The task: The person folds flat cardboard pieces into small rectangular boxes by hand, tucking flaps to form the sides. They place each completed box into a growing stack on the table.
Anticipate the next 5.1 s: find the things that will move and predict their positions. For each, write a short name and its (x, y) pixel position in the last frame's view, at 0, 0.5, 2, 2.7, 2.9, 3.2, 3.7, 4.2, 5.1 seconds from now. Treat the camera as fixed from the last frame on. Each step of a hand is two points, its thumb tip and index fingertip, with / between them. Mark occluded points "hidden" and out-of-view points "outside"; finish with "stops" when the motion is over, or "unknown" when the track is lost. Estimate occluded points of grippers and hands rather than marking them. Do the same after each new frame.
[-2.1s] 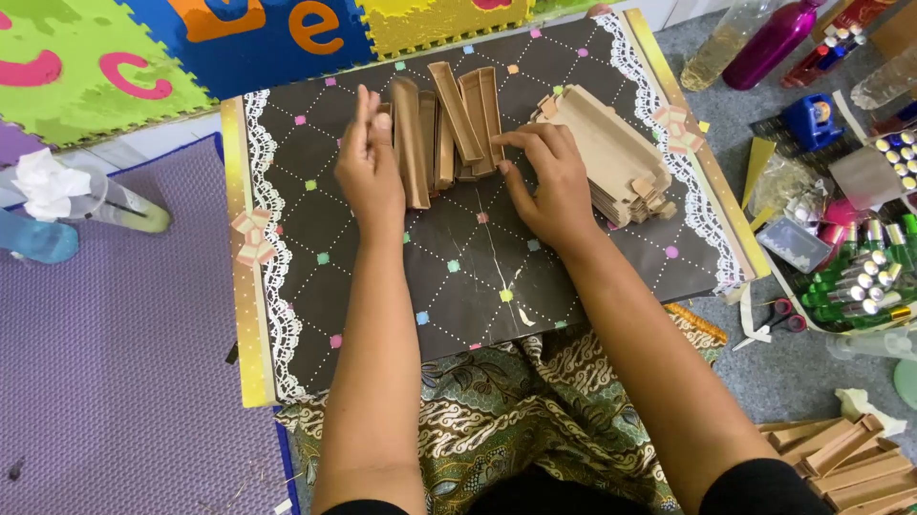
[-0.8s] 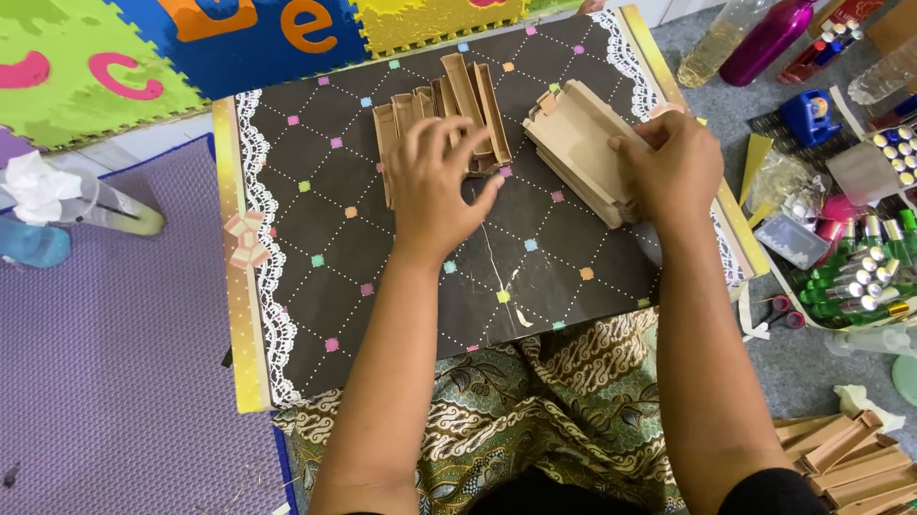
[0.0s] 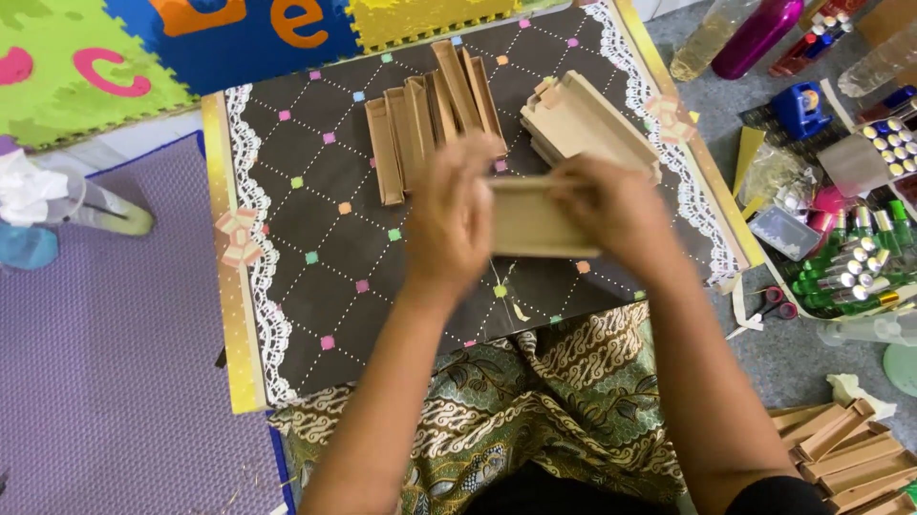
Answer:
brown cardboard box blank: (537, 216) (514, 220) (499, 208) (495, 219) (497, 218) (497, 216) (497, 219) (501, 220) (505, 226)
left hand: (476, 185)/(499, 144) (515, 272)/(505, 211) (475, 242)/(471, 196) (477, 243)/(477, 218) (480, 237)/(477, 218) (479, 229)/(476, 217) (480, 235)/(476, 212) (479, 239)/(478, 217) (467, 224)/(475, 220)
right hand: (561, 198)/(552, 172) (526, 243)/(510, 202) (515, 233)/(515, 187) (517, 229)/(518, 215) (513, 221)/(510, 209) (515, 217)/(514, 203) (521, 229)/(511, 199) (523, 212)/(518, 205) (536, 205)/(532, 214)

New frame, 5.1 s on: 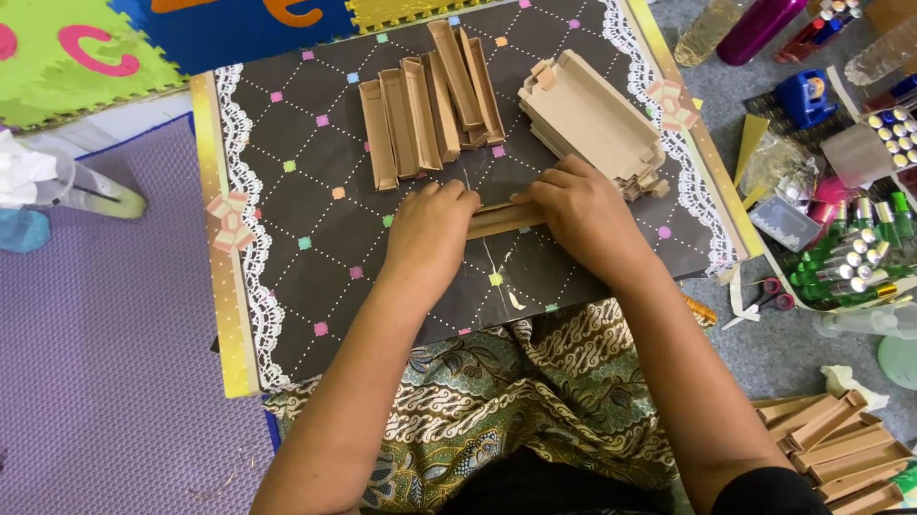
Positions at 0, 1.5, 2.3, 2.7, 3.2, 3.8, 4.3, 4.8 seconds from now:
brown cardboard box blank: (502, 217) (509, 212) (504, 212) (514, 213) (508, 220) (505, 241) (497, 244) (509, 241)
left hand: (463, 215)/(471, 211) (480, 221)/(483, 218) (481, 210)/(471, 210) (492, 227)/(483, 205) (506, 196)/(514, 191) (480, 216)/(484, 242) (516, 211)/(510, 248) (515, 261)/(531, 215)
right hand: (533, 196)/(529, 205) (530, 214)/(537, 208) (525, 200)/(534, 196) (548, 212)/(550, 207) (525, 176)/(517, 181) (517, 202)/(501, 192) (525, 210)/(512, 160) (536, 200)/(544, 157)

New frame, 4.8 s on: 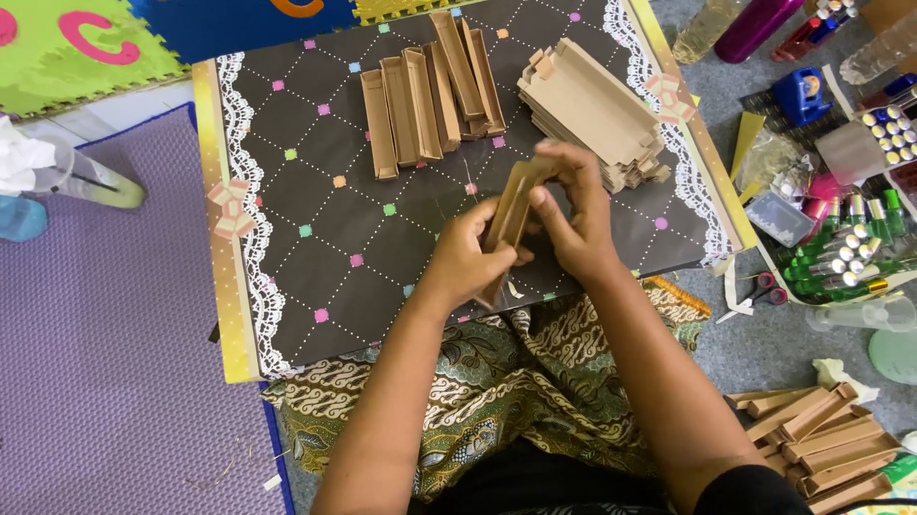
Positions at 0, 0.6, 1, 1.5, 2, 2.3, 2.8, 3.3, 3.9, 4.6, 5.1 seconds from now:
brown cardboard box blank: (509, 229) (530, 200) (531, 198) (534, 200) (540, 197) (538, 199) (512, 175) (514, 176) (516, 164) (520, 195) (484, 179)
left hand: (514, 249)/(530, 204) (521, 240)/(529, 205) (510, 224)/(519, 198) (517, 247)/(540, 206) (527, 252)/(532, 207) (525, 254)/(535, 213) (510, 224)/(505, 191) (523, 234)/(512, 194) (485, 213)/(494, 161) (516, 217)/(492, 135) (487, 164)/(478, 98)
right hand: (536, 188)/(544, 145) (558, 166)/(622, 97) (561, 170)/(594, 101) (553, 168)/(595, 104) (558, 161)/(609, 99) (554, 163)/(602, 104) (533, 184)/(547, 123) (518, 199)/(542, 124) (520, 187)/(578, 102) (528, 185)/(547, 114) (497, 132)/(497, 106)

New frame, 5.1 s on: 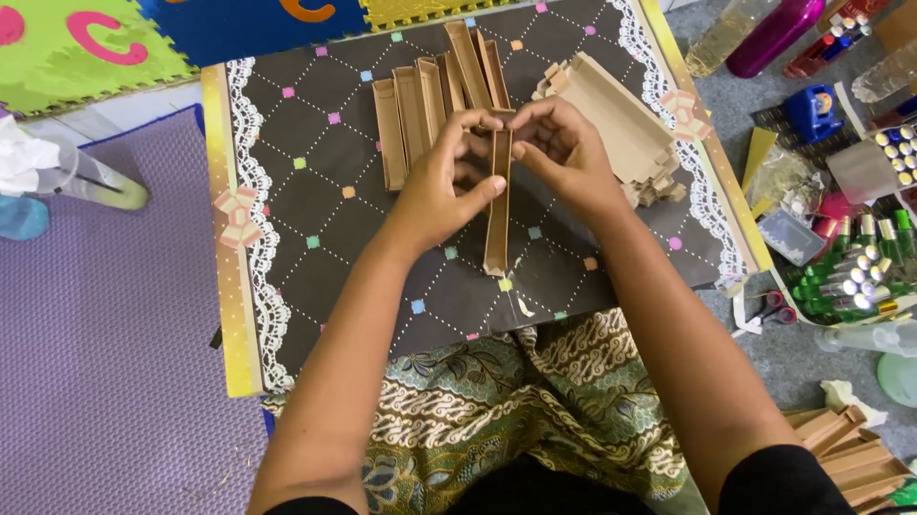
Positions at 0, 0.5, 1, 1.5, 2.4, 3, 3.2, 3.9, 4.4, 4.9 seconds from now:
brown cardboard box blank: (499, 195) (498, 208) (491, 216) (486, 220) (465, 139) (515, 203) (518, 200) (509, 212) (501, 209) (499, 209)
left hand: (502, 180)/(496, 113) (506, 182)/(480, 121) (502, 178)/(495, 142) (505, 187)/(498, 149) (481, 150)/(483, 133) (512, 195)/(535, 178) (518, 196)/(517, 145) (509, 196)/(505, 138) (509, 191)/(508, 123) (513, 194)/(508, 133)
right hand: (513, 148)/(514, 121) (510, 154)/(509, 126) (502, 154)/(504, 138) (498, 161)/(504, 146) (505, 166)/(522, 150) (550, 137)/(548, 106) (549, 132)/(564, 122) (531, 137)/(532, 112) (525, 145)/(532, 117) (519, 148)/(519, 133)

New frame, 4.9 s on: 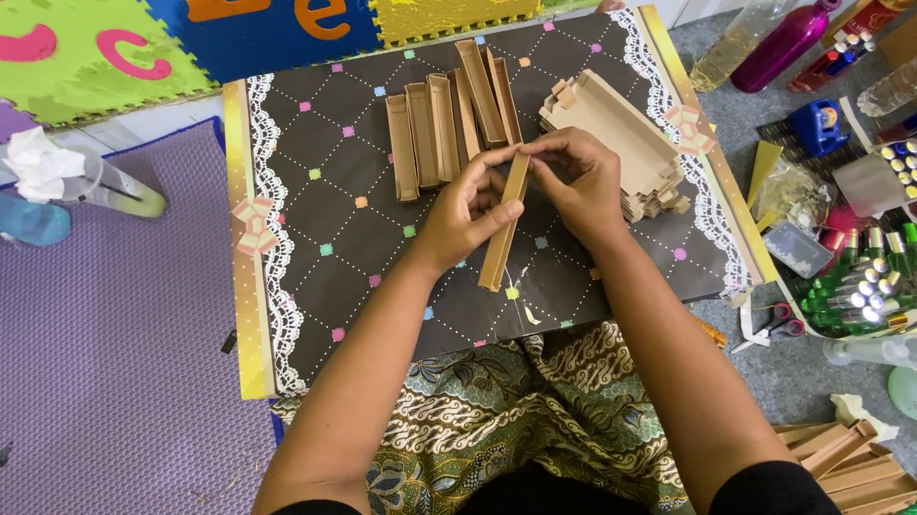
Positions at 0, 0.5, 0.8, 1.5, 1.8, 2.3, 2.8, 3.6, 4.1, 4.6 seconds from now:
brown cardboard box blank: (506, 220) (503, 221) (485, 204) (484, 148) (458, 147) (447, 127) (455, 120) stops
brown cardboard box blank: (613, 137) (613, 137) (613, 137) (613, 137) (613, 137) (613, 137) (613, 137) (613, 142) (524, 239) (516, 239)
left hand: (519, 206)/(515, 147) (519, 201)/(522, 149) (487, 179)/(510, 154) (428, 143)/(427, 121) (415, 133)/(380, 92) (404, 124)/(367, 80) (404, 134)/(395, 114) (500, 195)/(499, 169) (567, 275)/(578, 210) (515, 271)/(483, 219)
right hand: (525, 162)/(525, 148) (532, 158)/(529, 146) (534, 165)/(525, 133) (540, 152)/(552, 134) (498, 196)/(513, 167) (486, 198)/(489, 181) (479, 184)/(479, 148) (590, 169)/(588, 162) (529, 285)/(513, 268) (529, 289)/(524, 251)

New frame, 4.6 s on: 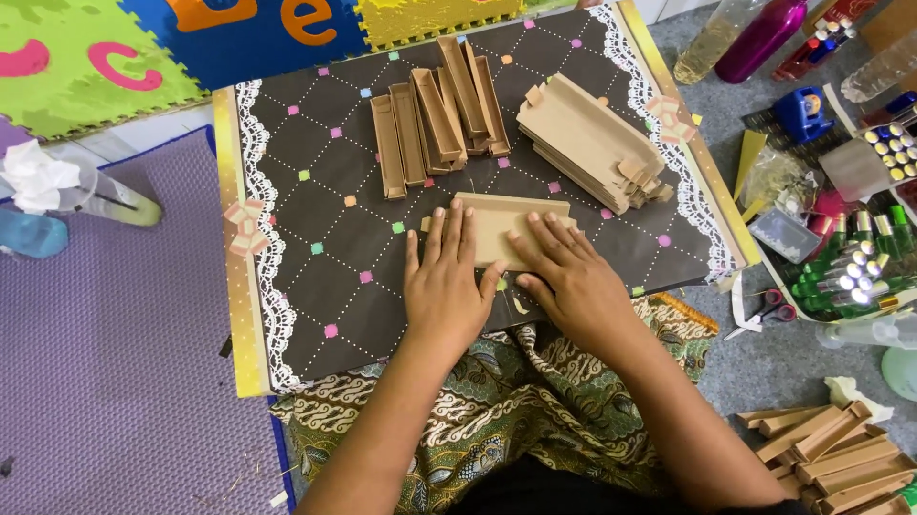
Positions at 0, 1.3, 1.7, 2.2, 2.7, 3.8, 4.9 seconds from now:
left hand: (502, 263)/(470, 213) (475, 245)/(473, 243) (475, 237)/(457, 222) (472, 232)/(469, 219) (481, 244)/(488, 209) (477, 238)/(483, 231) (486, 247)/(484, 245)
right hand: (515, 281)/(510, 243) (538, 249)/(542, 243) (541, 231)/(544, 222) (541, 235)/(543, 227) (536, 252)/(537, 216) (544, 236)/(541, 222) (536, 233)/(543, 236)

